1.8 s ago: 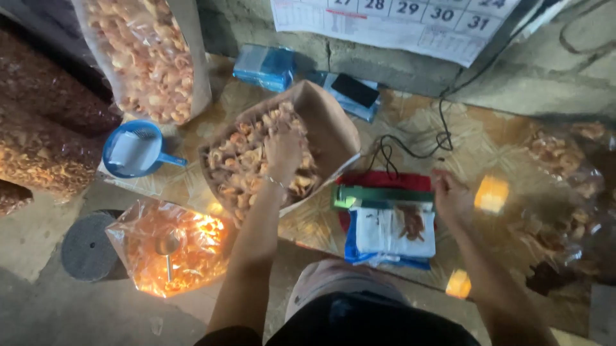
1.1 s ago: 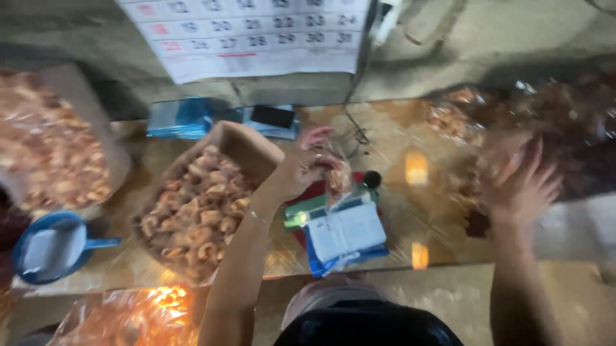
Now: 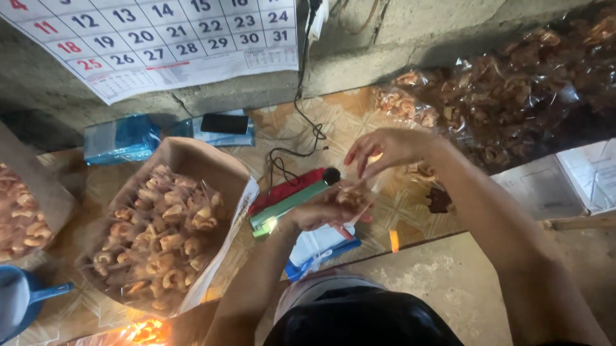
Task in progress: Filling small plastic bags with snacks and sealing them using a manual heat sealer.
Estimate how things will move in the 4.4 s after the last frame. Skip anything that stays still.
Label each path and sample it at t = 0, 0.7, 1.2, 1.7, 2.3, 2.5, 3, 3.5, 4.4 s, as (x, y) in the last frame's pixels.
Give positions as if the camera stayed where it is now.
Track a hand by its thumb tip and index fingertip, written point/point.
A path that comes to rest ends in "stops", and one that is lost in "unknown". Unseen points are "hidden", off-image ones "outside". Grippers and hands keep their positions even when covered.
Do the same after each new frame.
green manual heat sealer: (292, 204) (292, 204) (292, 204) (292, 204) (292, 204) (292, 204) (292, 204) (292, 204) (301, 194)
small clear bag of snacks: (353, 196) (349, 202) (349, 200) (349, 196) (334, 208) (330, 214) (320, 230) (316, 224) (326, 217)
left hand: (354, 216)/(360, 185) (353, 240)/(356, 186) (359, 227)/(343, 189) (357, 213)/(348, 188) (339, 239)/(334, 203) (336, 245)/(330, 213) (325, 256)/(318, 204) (308, 237)/(305, 241) (294, 177)/(301, 180)
right hand: (366, 184)/(361, 180) (364, 193)/(360, 187) (357, 201)/(347, 182) (364, 205)/(358, 188) (378, 191)/(380, 190) (366, 196)/(364, 193) (327, 224)/(329, 224) (337, 228)/(334, 232) (323, 198)/(318, 201)

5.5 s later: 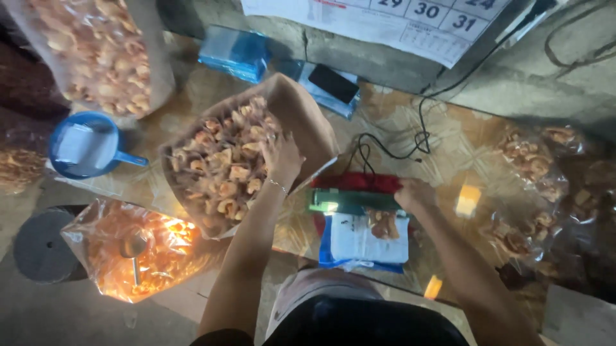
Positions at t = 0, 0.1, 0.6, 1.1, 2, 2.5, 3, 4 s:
green manual heat sealer: (356, 201) (354, 202) (371, 221) (371, 221) (371, 221) (371, 221) (371, 221) (373, 202)
small clear bag of snacks: (383, 224) (383, 224) (383, 224) outside hidden hidden hidden hidden
small clear bag of snacks: hidden hidden (298, 166) (383, 209) (407, 253) (382, 237) (403, 284) (382, 228)
left hand: (303, 158)/(288, 133) (299, 158)/(288, 138) (316, 129)/(314, 124) (391, 165)/(407, 174) (391, 276)/(414, 239) (359, 235)/(365, 230) (378, 273)/(390, 269) (371, 190)/(376, 180)
right hand: (399, 188)/(399, 185) (399, 188)/(399, 186) (431, 207)/(432, 205) (566, 227)/(612, 216) (427, 259)/(421, 257) (401, 247)/(404, 248) (430, 288)/(426, 285) (439, 185)/(443, 181)

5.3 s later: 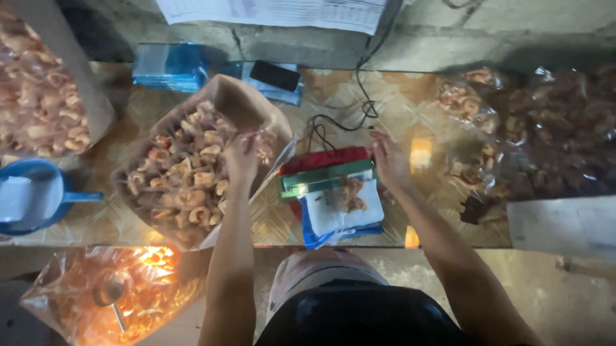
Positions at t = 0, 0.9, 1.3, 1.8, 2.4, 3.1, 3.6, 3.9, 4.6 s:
green manual heat sealer: (327, 179) (327, 179) (327, 179) (327, 179) (327, 179) (327, 179) (327, 179) (327, 179) (340, 165)
small clear bag of snacks: (266, 150) (372, 171) (371, 196) (369, 197) (375, 208) (349, 208) (369, 247) (349, 216) (355, 198)
left hand: (257, 136)/(255, 133) (376, 144)/(378, 146) (366, 239)/(391, 192) (373, 231)/(385, 192) (356, 246)/(384, 217) (345, 230)/(343, 206) (345, 244)/(364, 242) (334, 196)/(339, 186) (340, 166)/(337, 162)
right hand: (377, 146)/(373, 139) (401, 184)/(416, 157) (398, 156)/(384, 168) (387, 185)/(373, 177) (387, 193)/(388, 188) (360, 205)/(368, 205) (394, 239)/(393, 237) (364, 194)/(360, 194) (396, 142)/(393, 144)

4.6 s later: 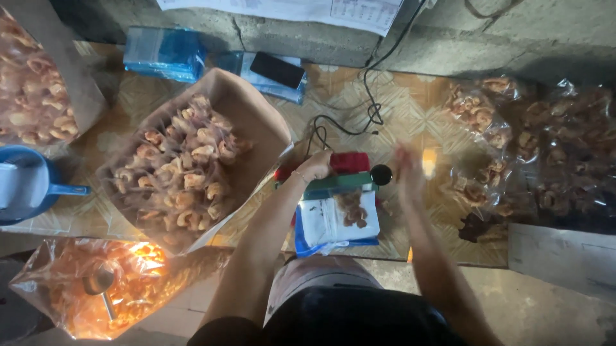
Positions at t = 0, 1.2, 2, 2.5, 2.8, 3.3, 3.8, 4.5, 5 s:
green manual heat sealer: (337, 183) (319, 200) (319, 207) (319, 207) (319, 207) (319, 207) (319, 207) (319, 207) (339, 188)
small clear bag of snacks: (352, 210) (352, 210) outside hidden hidden hidden hidden hidden hidden
small clear bag of snacks: hidden (237, 145) (347, 187) (373, 219) (366, 204) (351, 229) (346, 232) (352, 218) (354, 210)
left hand: (339, 172)/(336, 167) (229, 135)/(224, 132) (347, 141)/(348, 141) (373, 247)/(380, 216) (360, 241)/(365, 189) (348, 260)/(363, 211) (336, 235)/(330, 235) (337, 199)/(337, 192) (346, 169)/(345, 168)
right hand: (399, 154)/(396, 157) (364, 160)/(362, 154) (479, 183)/(510, 165) (387, 187)/(396, 171) (415, 185)/(409, 182) (362, 227)/(361, 225) (369, 232)/(363, 234) (360, 199)/(357, 200) (401, 163)/(400, 160)

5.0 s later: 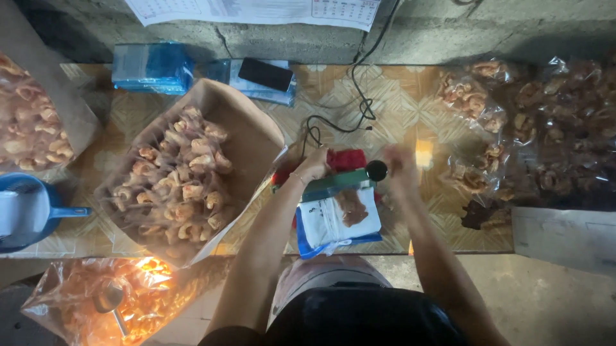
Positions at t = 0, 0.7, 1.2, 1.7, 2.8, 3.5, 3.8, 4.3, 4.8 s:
green manual heat sealer: (332, 182) (319, 182) (314, 184) (313, 189) (313, 189) (313, 189) (313, 189) (313, 189) (326, 183)
small clear bag of snacks: (351, 207) (351, 207) (351, 207) (340, 198) hidden hidden hidden hidden hidden
small clear bag of snacks: hidden hidden (181, 120) (282, 140) (354, 234) (341, 228) (361, 257) (344, 217) (342, 202)
left hand: (340, 162)/(340, 161) (324, 151)/(319, 144) (211, 124)/(196, 116) (261, 108)/(263, 103) (345, 263)/(371, 227) (335, 231)/(329, 230) (346, 259)/(344, 254) (327, 202)/(328, 197) (322, 174)/(329, 164)
right hand: (393, 151)/(392, 148) (355, 160)/(358, 161) (360, 149)/(359, 151) (347, 196)/(346, 197) (386, 219)/(376, 211) (366, 232)/(368, 236) (379, 242)/(376, 240) (351, 195)/(353, 199) (359, 177)/(357, 176)

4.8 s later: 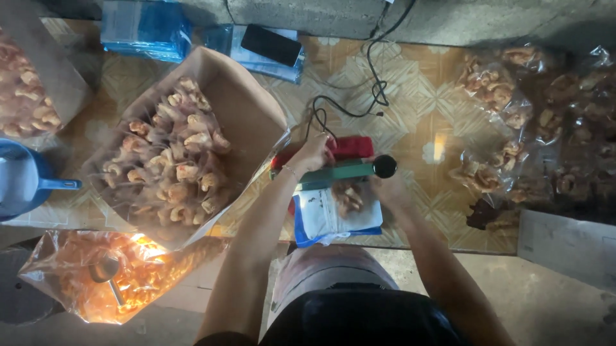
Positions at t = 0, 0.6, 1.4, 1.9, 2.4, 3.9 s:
green manual heat sealer: (332, 173) (327, 175) (323, 172) (319, 188) stops
small clear bag of snacks: (348, 197) (348, 197) (348, 197) (347, 201) outside hidden
small clear bag of snacks: hidden hidden hidden (229, 132) (323, 159) (356, 232)
left hand: (328, 161)/(337, 151) (328, 159)/(327, 155) (238, 133)/(219, 117) (224, 124)/(219, 124) (320, 150)/(330, 149) (340, 248)/(337, 249)
right hand: (368, 170)/(367, 169) (364, 149)/(361, 147) (372, 149)/(370, 145) (337, 206)/(343, 197) (529, 183)/(574, 177) (375, 251)/(371, 246)

